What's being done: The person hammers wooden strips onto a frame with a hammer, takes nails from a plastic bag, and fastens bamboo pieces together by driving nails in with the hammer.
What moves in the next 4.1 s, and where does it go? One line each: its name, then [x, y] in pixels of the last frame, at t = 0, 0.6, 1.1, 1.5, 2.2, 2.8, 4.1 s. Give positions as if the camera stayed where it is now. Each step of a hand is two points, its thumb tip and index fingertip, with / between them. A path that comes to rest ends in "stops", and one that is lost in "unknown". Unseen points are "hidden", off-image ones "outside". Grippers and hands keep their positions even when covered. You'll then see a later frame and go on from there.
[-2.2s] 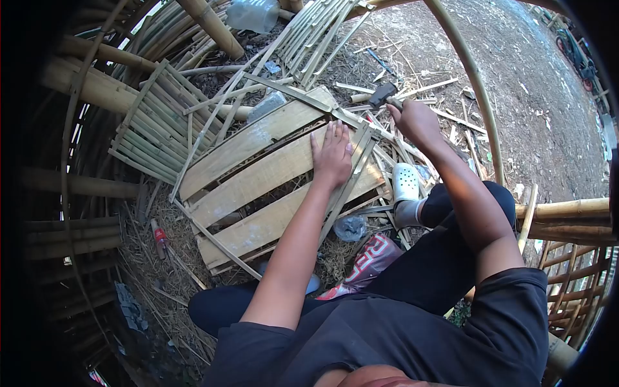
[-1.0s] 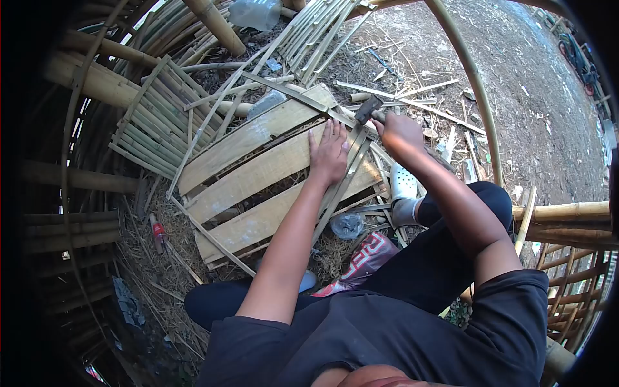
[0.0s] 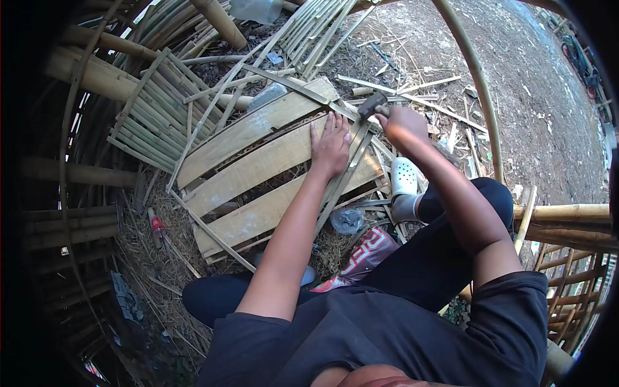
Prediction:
hammer with wooden handle: [385, 113] [401, 100] [410, 78] [453, 82] [398, 137] [392, 136] [395, 123]
left hand: [346, 136]/[342, 116] [346, 134]/[343, 116] [360, 149]/[345, 120] [363, 161]/[361, 120] unknown
right hand: [377, 113]/[394, 120] [390, 104]/[407, 115] [400, 82]/[411, 97] [444, 82]/[450, 79] [389, 141]/[404, 152] [383, 140]/[394, 154] [393, 126]/[399, 143]

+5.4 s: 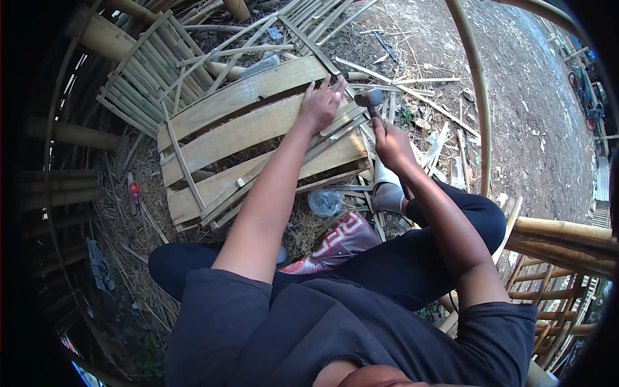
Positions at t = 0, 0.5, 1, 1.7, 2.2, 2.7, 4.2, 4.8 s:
hammer with wooden handle: [376, 118] [418, 87] [437, 96] [423, 76] [275, 99] [274, 141] hidden hidden
frame of bamboo strips: [302, 155] [304, 153] [300, 154] [254, 130] [102, 292] [97, 278] [298, 166] [326, 159]
left hand: [339, 95]/[345, 82] [338, 92]/[345, 81] [349, 103]/[342, 86] [298, 99]/[280, 59] [88, 280]/[42, 226] [125, 297]/[84, 248] [374, 171]/[311, 101] [388, 158]/[357, 113]
right hand: [372, 120]/[382, 137] [405, 89]/[402, 107] [436, 82]/[429, 103] [417, 58]/[413, 77] [275, 113]/[296, 118] [286, 147]/[288, 144] [355, 208]/[363, 107] [372, 186]/[384, 103]

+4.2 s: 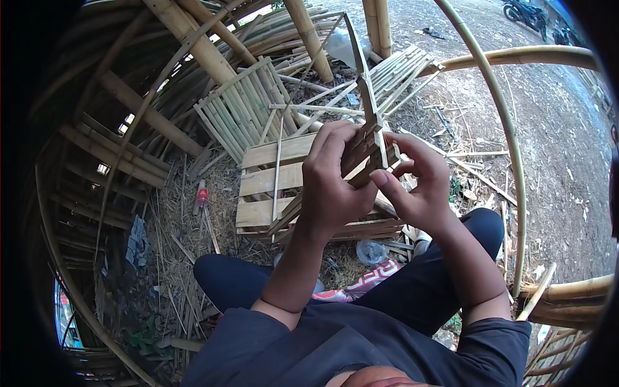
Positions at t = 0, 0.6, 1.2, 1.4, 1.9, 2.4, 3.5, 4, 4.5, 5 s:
hammer with wooden handle: hidden hidden [389, 201] [389, 201] [389, 201] [389, 201] [312, 185] [176, 179] [153, 225] [152, 232]
frame of bamboo strips: [350, 155] [363, 155] [356, 155] [364, 154] [373, 149] [330, 131] [205, 181] [213, 179] [213, 181] [219, 179]
left hand: [386, 166]/[360, 129] [394, 162]/[375, 133] [388, 163]/[362, 127] [386, 161]/[366, 129] [389, 149]/[379, 124] [341, 132]/[313, 91] [140, 133]/[192, 98] [154, 112]/[193, 99] [151, 114]/[188, 101] [157, 110]/[189, 97]
right hand: [372, 177]/[381, 134] [384, 172]/[392, 134] [385, 185]/[399, 164] [372, 196]/[400, 178] [382, 163]/[402, 171] [368, 159]/[387, 161] [342, 178]/[359, 196] [267, 115]/[262, 150] [256, 144]/[260, 190] [252, 146]/[260, 191]

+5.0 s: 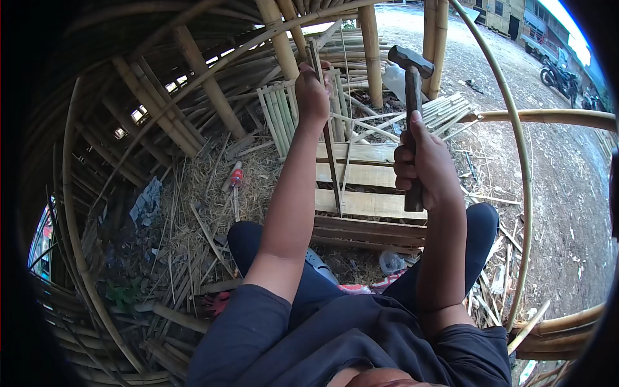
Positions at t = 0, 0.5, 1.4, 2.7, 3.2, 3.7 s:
hammer with wooden handle: [413, 108] [422, 113] [409, 105] [432, 119] [406, 178] [406, 194]
frame of bamboo strips: [329, 138] [331, 138] [332, 136] [314, 136] [343, 102] [384, 91]
left hand: [301, 62]/[329, 67] [301, 61]/[331, 66] [295, 63]/[322, 65] [249, 87]/[280, 80] [328, 51]/[324, 54] [408, 88]/[394, 78]
right hand: [411, 111]/[404, 141] [421, 112]/[417, 140] [409, 109]/[408, 139] [432, 127]/[441, 148] [411, 193]/[413, 196] [413, 180]/[422, 184]

